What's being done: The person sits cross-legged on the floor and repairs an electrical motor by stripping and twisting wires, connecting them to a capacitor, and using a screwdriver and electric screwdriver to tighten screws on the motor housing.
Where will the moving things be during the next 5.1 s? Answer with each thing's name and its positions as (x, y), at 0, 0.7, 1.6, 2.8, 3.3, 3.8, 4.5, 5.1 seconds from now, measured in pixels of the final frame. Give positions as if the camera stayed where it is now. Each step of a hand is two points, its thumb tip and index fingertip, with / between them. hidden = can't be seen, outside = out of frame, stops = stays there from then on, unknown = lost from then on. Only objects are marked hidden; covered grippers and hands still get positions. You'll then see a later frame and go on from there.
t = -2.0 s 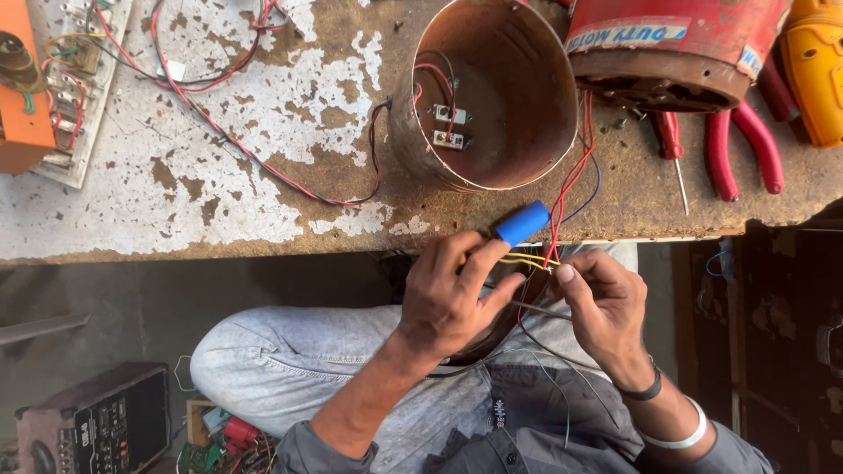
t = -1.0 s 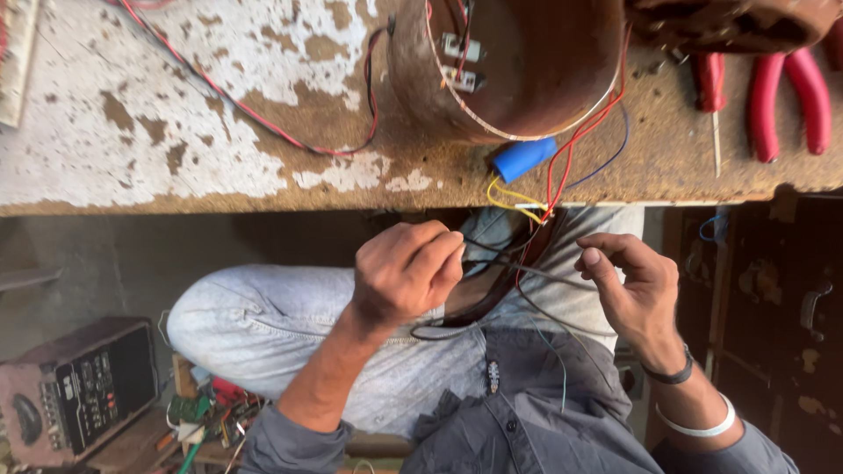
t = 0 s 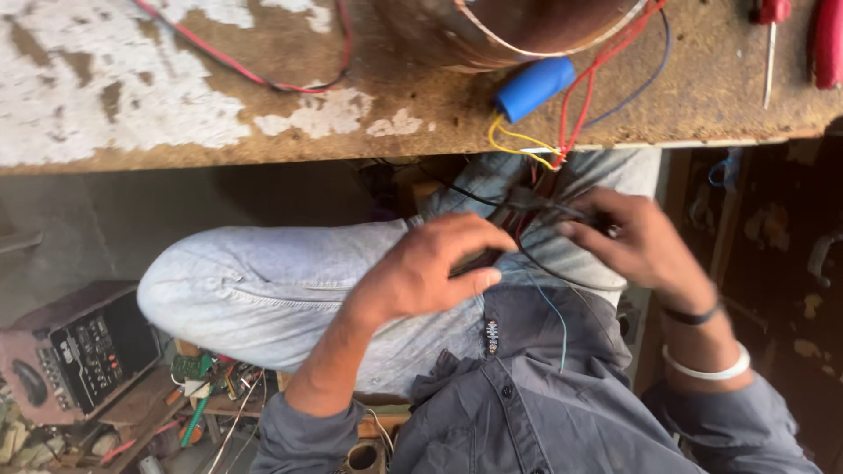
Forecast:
black power cord with plug and stripped leads: (529, 226) (467, 263) (478, 274) (532, 278) (548, 265) (548, 266) (540, 260) (541, 261)
left hand: (490, 280)/(502, 247) (474, 268)/(469, 262) (555, 292)/(547, 315) (499, 240)/(500, 285) (551, 240)/(527, 282) (561, 216)/(537, 265) (540, 211)/(519, 264) (539, 210)/(517, 262)
right hand: (571, 234)/(576, 223) outside outside (629, 236)/(622, 258) (610, 211)/(609, 241) stops

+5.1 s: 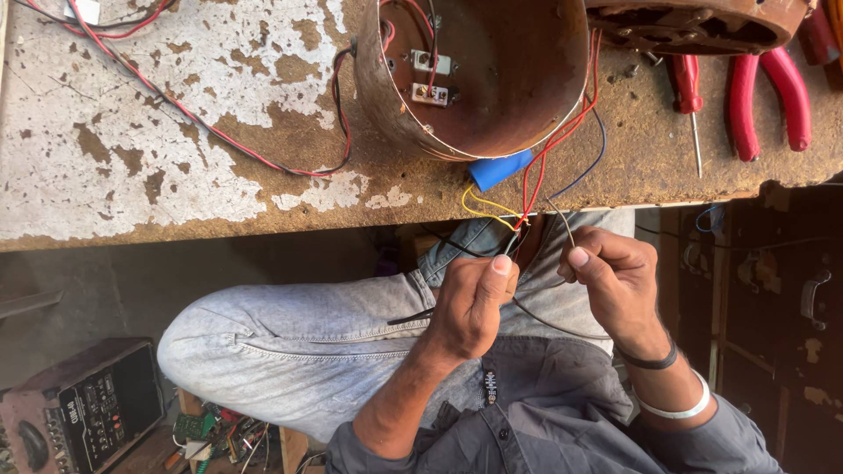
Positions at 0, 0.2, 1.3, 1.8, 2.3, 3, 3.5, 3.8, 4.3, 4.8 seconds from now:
small red-handled screwdriver: (690, 100) (690, 100) (690, 100) (690, 100) (690, 100) (690, 100) (690, 100) (690, 100) (720, 188) (527, 289)
black power cord with plug and stripped leads: (519, 298) (518, 296) (516, 297) (516, 301) (516, 302) (517, 301) (528, 326) (523, 333) (452, 326) (411, 321)
left hand: (500, 256)/(489, 302) (498, 256)/(488, 303) (497, 254)/(487, 301) (495, 255)/(487, 303) (496, 256)/(486, 302) (501, 257)/(489, 303) (533, 331)/(515, 350) (531, 339)/(515, 356) (385, 305)/(409, 339) (315, 299)/(354, 335)
right hand: (574, 253)/(574, 275) (574, 254)/(575, 277) (566, 259)/(571, 283) (562, 276)/(572, 294) (559, 274)/(568, 293) (565, 256)/(569, 279) (688, 222)/(670, 235) (716, 121)/(737, 108) (692, 208)/(724, 192) (506, 287)/(534, 284)

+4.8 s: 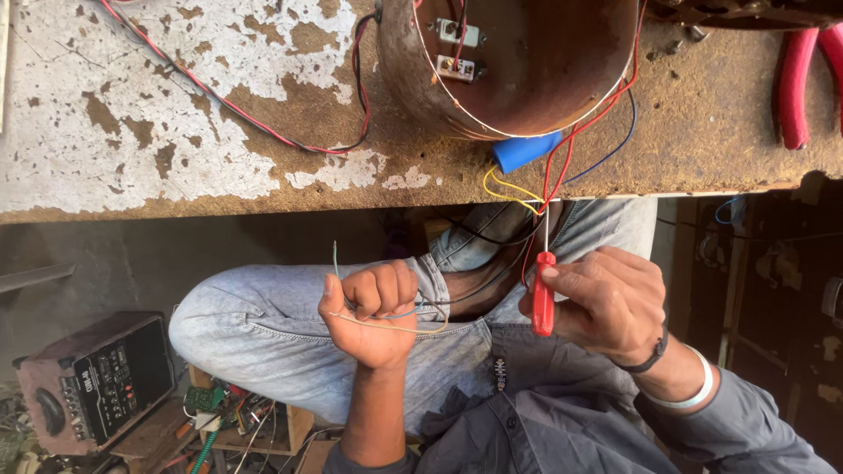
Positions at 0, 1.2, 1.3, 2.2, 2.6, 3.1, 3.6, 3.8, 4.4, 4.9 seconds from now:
small red-handled screwdriver: (544, 276) (566, 265) (566, 268) (558, 269) (557, 271) (754, 282) (771, 57) stops
black power cord with plug and stripped leads: (421, 305) (419, 305) (420, 304) (422, 303) (422, 303) (442, 304) (551, 322) (558, 310) (554, 317) (539, 339)
left hand: (324, 279)/(363, 317) (328, 270)/(363, 308) (330, 267)/(367, 307) (327, 268)/(363, 308) (327, 268)/(363, 308) (357, 273)/(389, 313) (506, 277)/(501, 323) (549, 276)/(538, 318) (577, 285)/(570, 292) (562, 359)/(558, 317)
right hand: (523, 274)/(554, 270) (552, 257)/(592, 266) (556, 258)/(598, 271) (544, 257)/(578, 272) (544, 257)/(577, 275) (703, 259)/(761, 255) outside outside (523, 386)/(494, 344) (542, 281)/(572, 219)

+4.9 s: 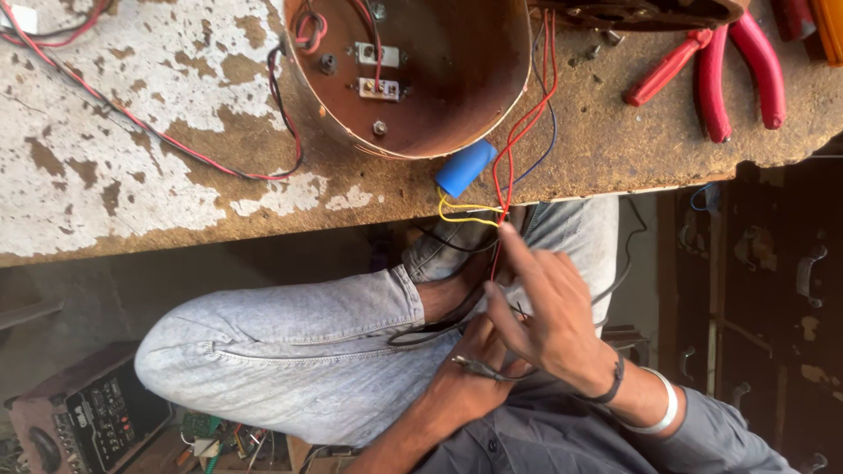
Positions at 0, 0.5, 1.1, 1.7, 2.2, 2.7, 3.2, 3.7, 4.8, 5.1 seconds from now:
blue capacitor with yellow leads: (465, 169) (465, 169) (453, 285) (506, 324) (510, 322) (467, 341) (525, 440) (446, 307) (512, 294) (545, 283)
black power cord with plug and stripped leads: (498, 345) (536, 306) stops
pair of red motor wires: (527, 121) (527, 121) (474, 152) (520, 128) (529, 127) (524, 129) (553, 120) (535, 106) stops
left hand: (530, 362)/(524, 319) (452, 315)/(451, 291) (432, 237)/(429, 238) (491, 261)/(490, 262) (502, 263)/(497, 265) (462, 255)/(484, 276) (522, 354)/(533, 411) (407, 310)/(411, 297) (512, 278)/(508, 264) (519, 280)/(515, 270)
right hand: (495, 288)/(512, 227) (587, 188)/(589, 172) (571, 178)/(572, 172) (533, 225)/(539, 197) (515, 237)/(532, 221) (514, 212)/(497, 190) (515, 143)/(514, 138) (476, 337)/(496, 270) (516, 285)/(521, 265) (565, 271)/(560, 270)

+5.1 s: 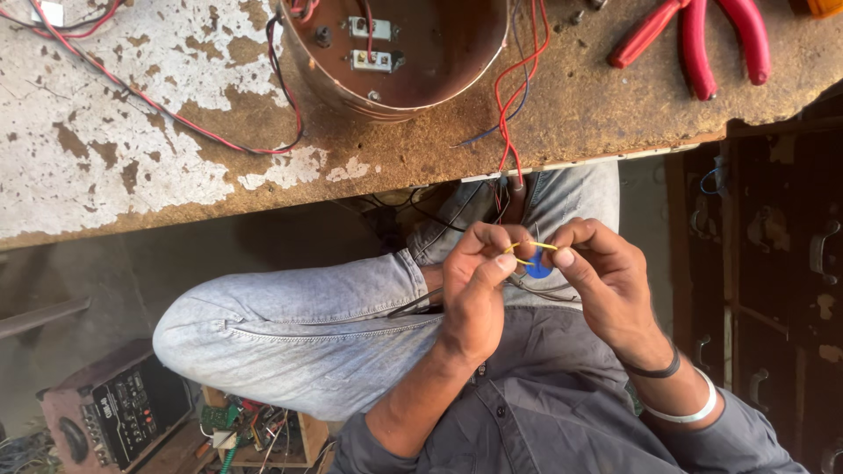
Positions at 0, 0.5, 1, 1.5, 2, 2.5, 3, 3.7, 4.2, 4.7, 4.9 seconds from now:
blue capacitor with yellow leads: (537, 265) (515, 272) (501, 253) (508, 274) (581, 233) (609, 217) (614, 211) (611, 209) (608, 217) stops
left hand: (511, 261)/(508, 251) (480, 243)/(483, 222) (518, 282)/(503, 252) (526, 273)/(525, 263) (556, 244)/(561, 216) (606, 212)/(604, 206) (622, 200)/(616, 192) (627, 186)/(615, 186) (614, 200)/(607, 191) stops
right hand: (558, 254)/(554, 253) (564, 275)/(549, 277) (552, 275)/(547, 272) (544, 281)/(539, 272) (640, 219)/(625, 218) (640, 195)/(631, 192) (641, 181)/(635, 180) (638, 182)/(633, 176) (639, 203)/(638, 200) (633, 202)/(630, 198) (634, 196)/(631, 195)

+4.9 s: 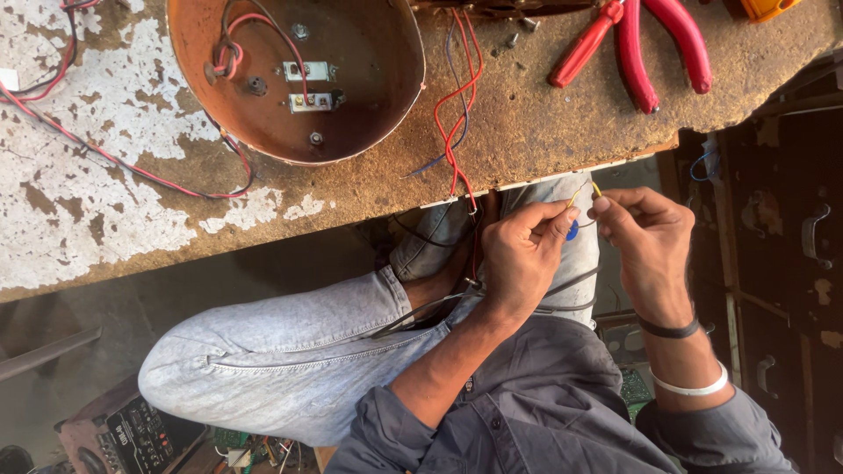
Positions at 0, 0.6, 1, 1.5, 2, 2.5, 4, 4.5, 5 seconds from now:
blue capacitor with yellow leads: (570, 230) (580, 220) (583, 218) (583, 218) (600, 242) (580, 239) (398, 312) (75, 192) (78, 213)
left hand: (576, 212)/(570, 205) (581, 198)/(572, 195) (587, 192)/(579, 197) (587, 192)/(579, 192) (593, 224)/(590, 225) (583, 220)/(577, 219) (424, 312)/(405, 283) (136, 200)/(33, 185) (294, 255)/(278, 249)
right hand: (600, 204)/(598, 202) (606, 187)/(604, 184) (598, 184)/(598, 181) (599, 183)/(599, 178) (611, 210)/(612, 207) (597, 212)/(599, 208) (558, 215)/(545, 211) (584, 108)/(600, 84) (592, 45)/outside

